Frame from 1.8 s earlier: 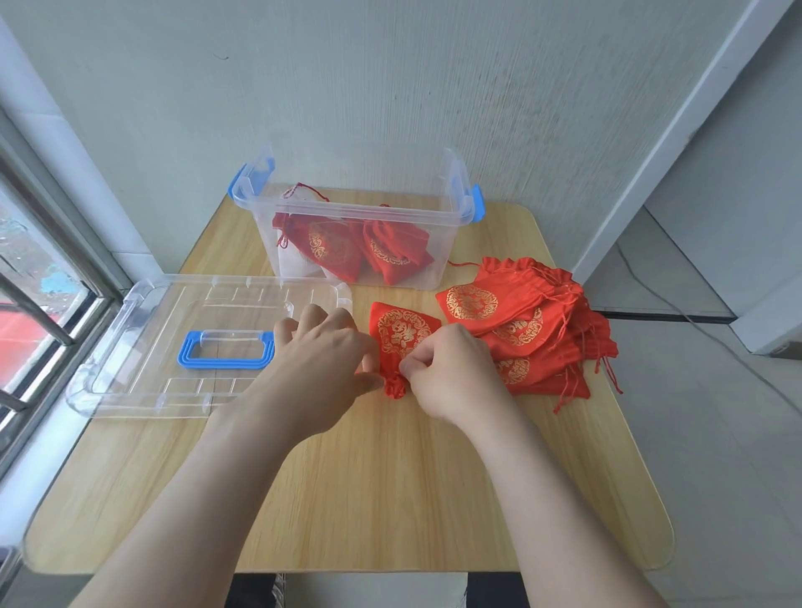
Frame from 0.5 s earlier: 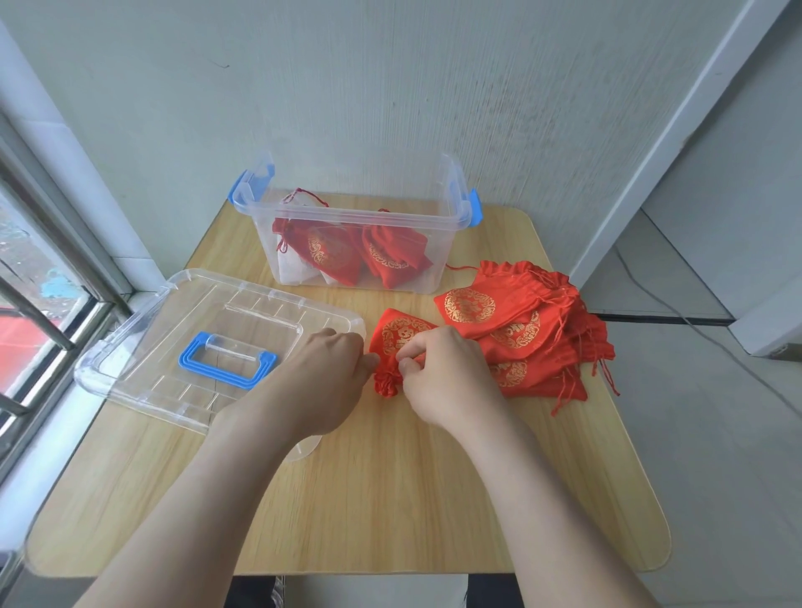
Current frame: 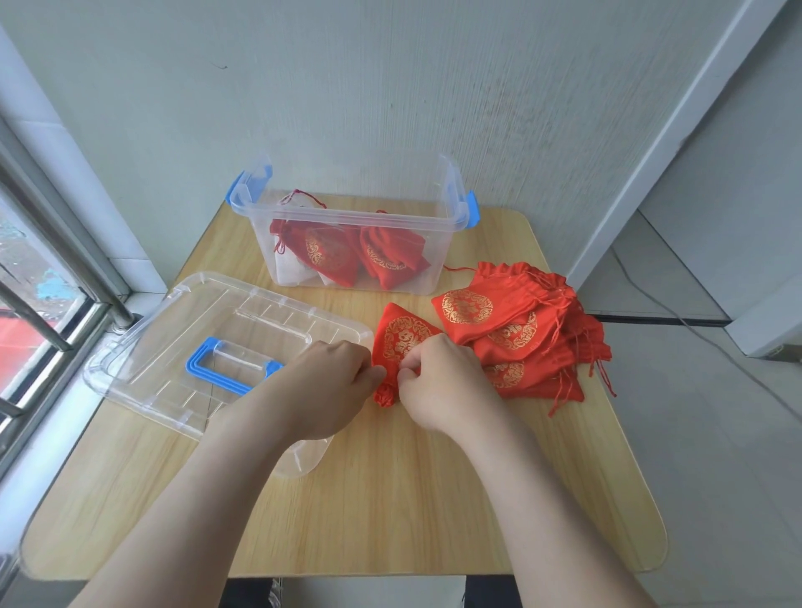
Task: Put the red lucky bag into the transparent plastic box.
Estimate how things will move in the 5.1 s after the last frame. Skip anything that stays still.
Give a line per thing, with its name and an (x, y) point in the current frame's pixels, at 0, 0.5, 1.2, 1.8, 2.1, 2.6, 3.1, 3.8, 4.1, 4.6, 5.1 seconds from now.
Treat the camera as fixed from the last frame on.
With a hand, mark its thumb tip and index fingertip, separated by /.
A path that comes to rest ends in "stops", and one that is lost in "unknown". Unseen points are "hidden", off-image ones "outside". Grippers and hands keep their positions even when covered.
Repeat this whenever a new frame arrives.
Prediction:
red drawstring pouch with gold emblem: (400, 346) (396, 342) (376, 338) (381, 354) (387, 353) (385, 339) (381, 358) (379, 331) (400, 358) (379, 340) (372, 319)
left hand: (378, 361)/(345, 390) (373, 329)/(349, 360) (347, 282)/(335, 303) (360, 320)/(368, 342) (365, 316)/(361, 352) (374, 319)/(378, 340) (372, 316)/(359, 338) (369, 330)/(377, 358) (383, 363)/(389, 387) (363, 332)/(369, 358) (361, 342)/(376, 365)
right hand: (405, 371)/(396, 382) (411, 355)/(408, 381) (390, 334)/(381, 344) (385, 318)/(369, 321) (385, 322)/(373, 313) (389, 326)/(379, 321) (393, 327)/(389, 335) (397, 316)/(391, 310) (393, 311)/(403, 300) (396, 323)/(388, 300) (378, 344)/(362, 344)

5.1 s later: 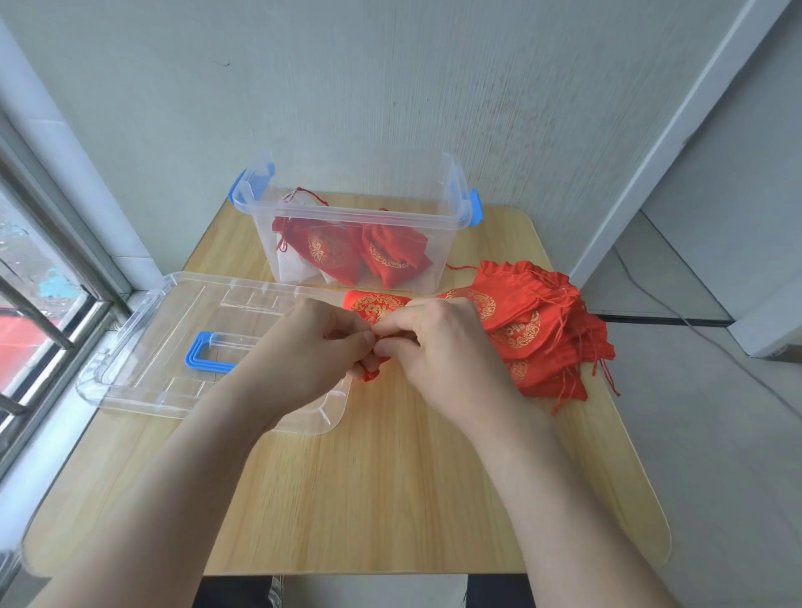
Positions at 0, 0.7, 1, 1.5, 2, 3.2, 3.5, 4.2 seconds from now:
red drawstring pouch with gold emblem: (375, 316) (397, 408) (399, 504) (420, 572) (405, 576) (412, 568) (416, 593) (381, 513)
left hand: (364, 340)/(378, 362) (390, 392)/(379, 370) (379, 419)/(390, 407) (362, 422)/(367, 411) (374, 402)/(376, 392) (333, 349)/(353, 399) (395, 386)/(378, 406) (360, 374)/(345, 393)
right hand: (381, 342)/(364, 341) (406, 385)/(388, 394) (407, 416)/(391, 427) (388, 431)/(384, 431) (385, 410)/(385, 405) (389, 415)/(387, 410) (383, 415)/(379, 417) (395, 423)/(392, 430)

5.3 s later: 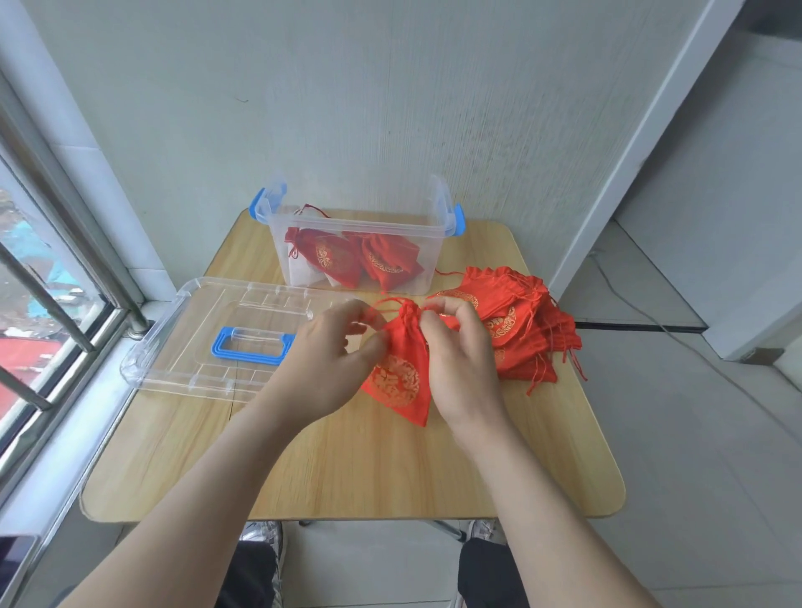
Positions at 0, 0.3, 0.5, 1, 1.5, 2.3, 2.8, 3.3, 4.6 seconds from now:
red drawstring pouch with gold emblem: (401, 366) (388, 326) (404, 261) (412, 156) (395, 237) stops
red drawstring pouch with gold emblem: (479, 296) (479, 296) (479, 296) (479, 296) (479, 296) (466, 298) (420, 294) (394, 308) (402, 310)
left hand: (385, 333)/(385, 334) (367, 285)/(361, 295) (349, 292)/(355, 295) (362, 327)/(370, 317) (366, 334)/(376, 320) (387, 330)/(398, 321) (361, 288)/(377, 311) (362, 262)/(381, 287) (342, 253)/(362, 265)
right hand: (428, 314)/(424, 307) (398, 311)/(428, 281) (425, 262)/(424, 252) (407, 198)/(399, 170) (371, 228)/(377, 236) (446, 316)/(454, 319) (429, 296)/(445, 275) (412, 318)/(396, 297) (441, 280)/(428, 279)

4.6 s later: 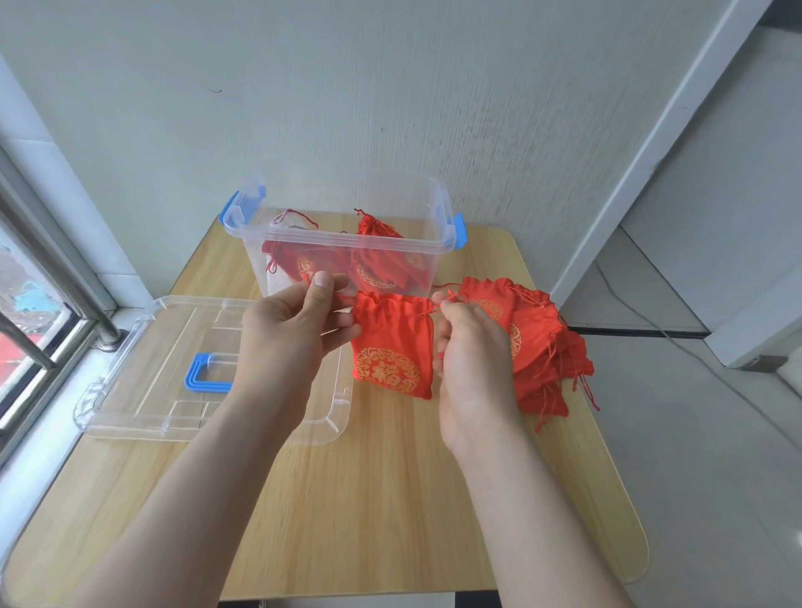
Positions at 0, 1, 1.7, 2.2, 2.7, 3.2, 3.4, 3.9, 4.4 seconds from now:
red drawstring pouch with gold emblem: (393, 343) (388, 312) (375, 354) (361, 388) (381, 391) (392, 390) (396, 396) (399, 397) (387, 381)
left hand: (323, 274)/(348, 286) (292, 258)/(331, 263) (277, 270)/(303, 284) (337, 316)/(368, 303) (363, 345)/(383, 329) (373, 365)/(378, 382) (379, 376)/(381, 395) (385, 396)/(388, 412) (376, 358)/(377, 381)
right hand: (439, 305)/(425, 304) (462, 278)/(455, 270) (468, 292)/(462, 295) (370, 359)/(363, 375) (385, 329)/(376, 342) (438, 352)/(432, 306) (435, 335)/(423, 307) (412, 327)/(390, 312) (404, 340)/(396, 315)

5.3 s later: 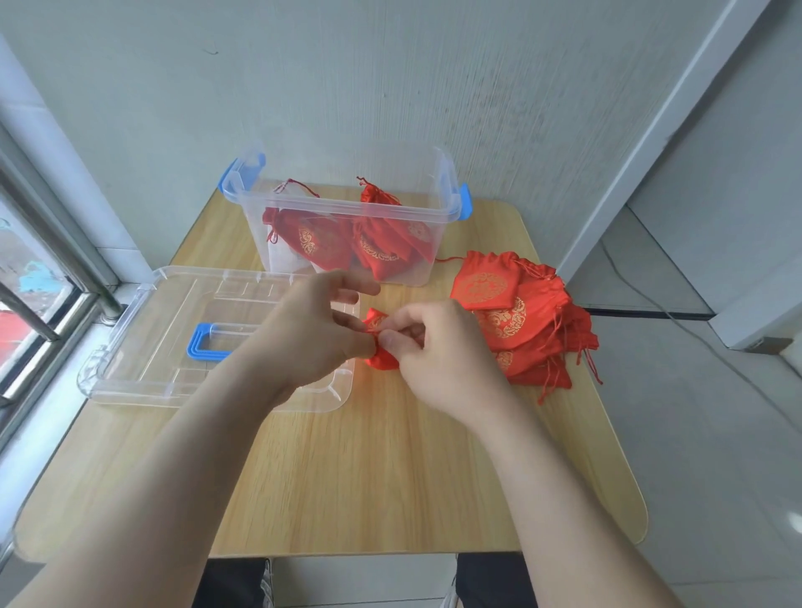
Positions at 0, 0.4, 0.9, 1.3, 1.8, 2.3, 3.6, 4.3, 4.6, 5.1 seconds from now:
red drawstring pouch with gold emblem: (382, 343) (384, 330) (394, 331) (390, 330) (380, 329) (384, 334) (385, 343) (388, 342) (389, 339) (388, 335)
left hand: (367, 352)/(376, 296) (355, 333)/(362, 323) (389, 322)/(398, 307) (384, 316)/(386, 326) (335, 294)/(357, 325) (369, 305)/(354, 334) (368, 335)/(343, 367) (374, 337)/(334, 367) (375, 334)/(339, 365) (368, 315)/(339, 345)
right hand: (388, 334)/(376, 339) (387, 329)/(385, 332) (393, 323)/(388, 324) (392, 321)/(390, 322) (390, 323)/(388, 323) (395, 327)/(387, 332) (377, 382)/(384, 361) (390, 346)/(422, 377) (383, 347)/(409, 382) (389, 349)/(375, 343)

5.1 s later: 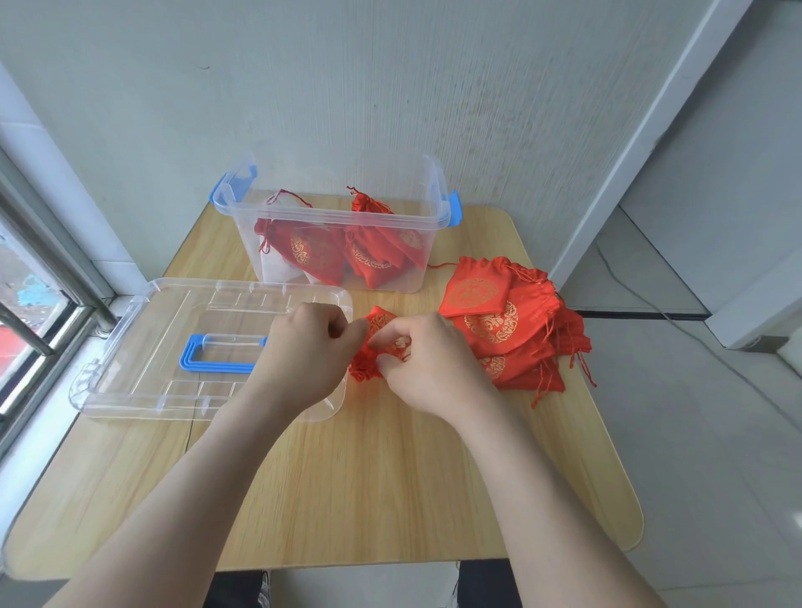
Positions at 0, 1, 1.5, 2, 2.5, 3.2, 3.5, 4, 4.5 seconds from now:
red drawstring pouch with gold emblem: (380, 342) (381, 356) (376, 346) (378, 350) (382, 368) (392, 356) (369, 350) (366, 351) (373, 354)
left hand: (359, 323)/(331, 353) (367, 308)/(362, 336) (369, 334)/(372, 345) (367, 344)/(371, 367) (372, 367)/(378, 389) (373, 342)/(372, 360) (363, 328)/(371, 341) (361, 326)/(369, 341) (366, 340)/(375, 349)
right hand: (381, 356)/(368, 351) (383, 324)/(380, 333) (388, 333)/(387, 349) (395, 345)/(391, 365) (390, 335)/(381, 333) (408, 306)/(410, 275) (373, 349)/(371, 317) (373, 341)/(370, 328) (383, 333)/(364, 327)

